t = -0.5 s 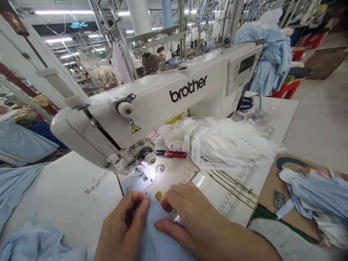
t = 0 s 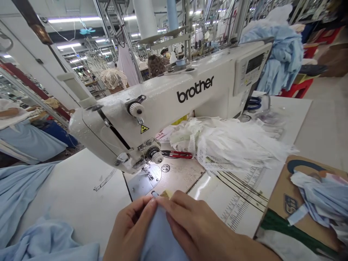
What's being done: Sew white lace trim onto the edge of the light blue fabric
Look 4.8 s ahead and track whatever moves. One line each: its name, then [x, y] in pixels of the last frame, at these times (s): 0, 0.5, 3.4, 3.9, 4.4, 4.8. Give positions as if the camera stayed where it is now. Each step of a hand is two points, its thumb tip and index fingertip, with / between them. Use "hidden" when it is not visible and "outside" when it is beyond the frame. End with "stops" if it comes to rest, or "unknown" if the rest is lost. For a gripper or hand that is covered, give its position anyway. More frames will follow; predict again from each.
light blue fabric piece: [152, 238] [150, 240] hidden hidden [162, 216] [159, 210]
white lace strip: hidden hidden [224, 107] outside [224, 228] [180, 190]
left hand: [159, 199]/[161, 201] [153, 195]/[153, 200] unknown

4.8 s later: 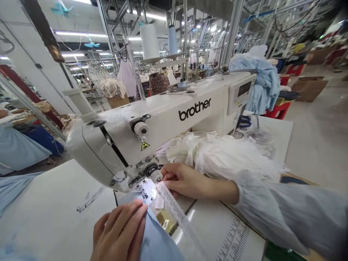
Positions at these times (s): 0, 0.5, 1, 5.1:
light blue fabric piece: [152, 238] [150, 233] hidden [149, 221]
white lace strip: [177, 212] [173, 203] [173, 204] hidden
right hand: [166, 186]/[162, 184] [166, 185]/[162, 182] [164, 189]/[159, 193] [165, 221]/[156, 222]

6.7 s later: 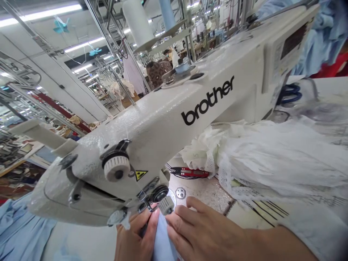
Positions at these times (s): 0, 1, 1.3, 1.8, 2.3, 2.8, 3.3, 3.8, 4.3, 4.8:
light blue fabric piece: [162, 245] [161, 250] [168, 253] [166, 251] outside outside outside outside outside outside
white lace strip: hidden hidden hidden [170, 235] [181, 248] [189, 258] [186, 256] [185, 254] [185, 260] [183, 259]
left hand: [155, 213]/[156, 204] [156, 214]/[155, 209] [157, 228]/[162, 215] [156, 230]/[161, 214] [158, 228]/[164, 212] [160, 227]/[165, 212] [158, 230]/[165, 214] [157, 229]/[165, 212] [157, 229]/[163, 215] [154, 234]/[164, 212]
right hand: [175, 234]/[168, 227] [173, 236]/[167, 223] [176, 230]/[169, 227] [183, 235]/[188, 248] [184, 230]/[178, 220] [188, 232]/[170, 219] [188, 235]/[168, 220] [191, 234]/[168, 218] [187, 234]/[176, 233] [186, 240]/[183, 245]

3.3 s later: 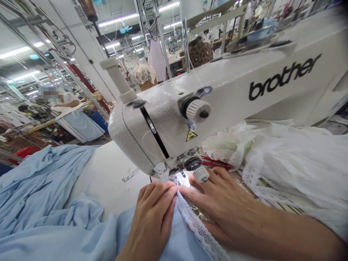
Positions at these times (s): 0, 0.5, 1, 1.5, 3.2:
light blue fabric piece: [144, 236] [141, 231] [150, 223] [155, 219] [184, 212]
right hand: [200, 211]/[182, 193] [202, 211]/[183, 192] [202, 209]/[190, 206] [200, 213]/[195, 217] [204, 239]/[202, 236]

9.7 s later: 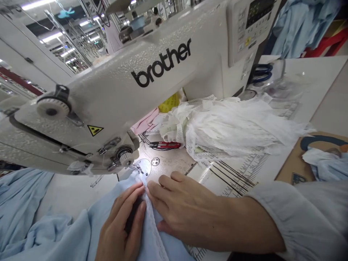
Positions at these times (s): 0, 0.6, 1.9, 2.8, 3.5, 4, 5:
light blue fabric piece: [103, 225] [101, 223] [99, 229] [93, 254] [99, 251] [102, 250] [102, 246]
white lace strip: [153, 225] [152, 218] [157, 231] [164, 260] outside outside outside
left hand: [140, 207]/[143, 189] [136, 202]/[142, 188] [144, 206]/[151, 190] [153, 200]/[151, 192] [152, 204]/[152, 190] [157, 205]/[152, 188] [164, 229]/[156, 205]
right hand: [154, 225]/[154, 197] [158, 236]/[155, 197] outside/[176, 221] [174, 232]/[165, 223] [179, 235]/[183, 248] [178, 238]/[171, 233] outside/[181, 257]

